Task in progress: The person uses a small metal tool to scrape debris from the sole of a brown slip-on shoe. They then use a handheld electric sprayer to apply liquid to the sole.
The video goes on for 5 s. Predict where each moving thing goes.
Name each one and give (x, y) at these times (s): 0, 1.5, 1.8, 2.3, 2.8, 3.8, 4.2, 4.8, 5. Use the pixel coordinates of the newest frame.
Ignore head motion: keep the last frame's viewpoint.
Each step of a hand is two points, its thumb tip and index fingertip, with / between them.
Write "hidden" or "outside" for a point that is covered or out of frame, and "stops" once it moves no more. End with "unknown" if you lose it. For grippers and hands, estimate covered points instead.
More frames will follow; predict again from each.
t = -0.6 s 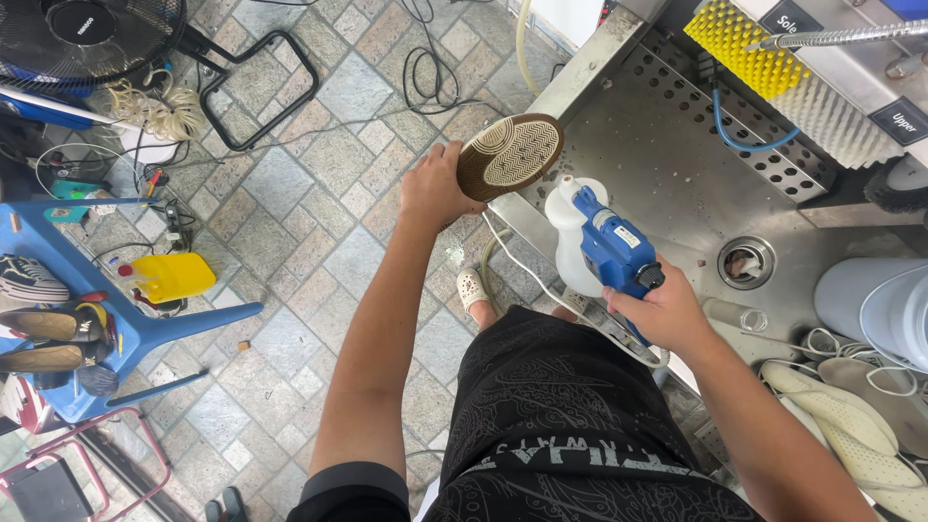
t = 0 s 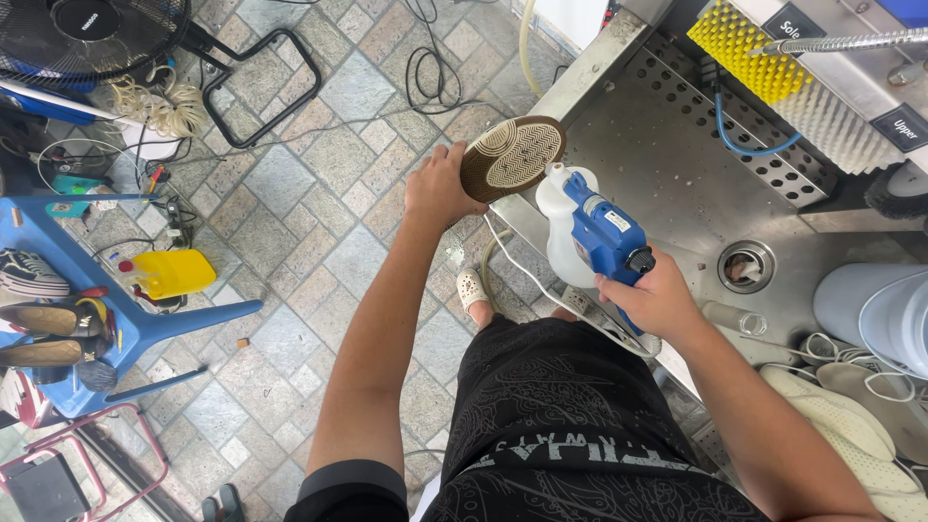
blue and white electric sprayer: (596, 232) (587, 231) (591, 232) (592, 232) (600, 234) (620, 252) (609, 253) (604, 252) (599, 255)
left hand: (485, 215)/(460, 144) (487, 216)/(462, 145) (487, 215)/(462, 144) (487, 215)/(463, 143) (488, 215)/(463, 143) (495, 205)/(459, 127) (491, 206)/(457, 125) (484, 192)/(464, 118) (479, 189)/(464, 116)
right hand: (600, 282)/(606, 266) (589, 276)/(590, 245) (598, 280)/(600, 250) (599, 275)/(601, 246) (608, 281)/(611, 258) (609, 294)/(610, 287) (609, 299)/(609, 276) (609, 298)/(610, 267) (602, 298)/(606, 264)

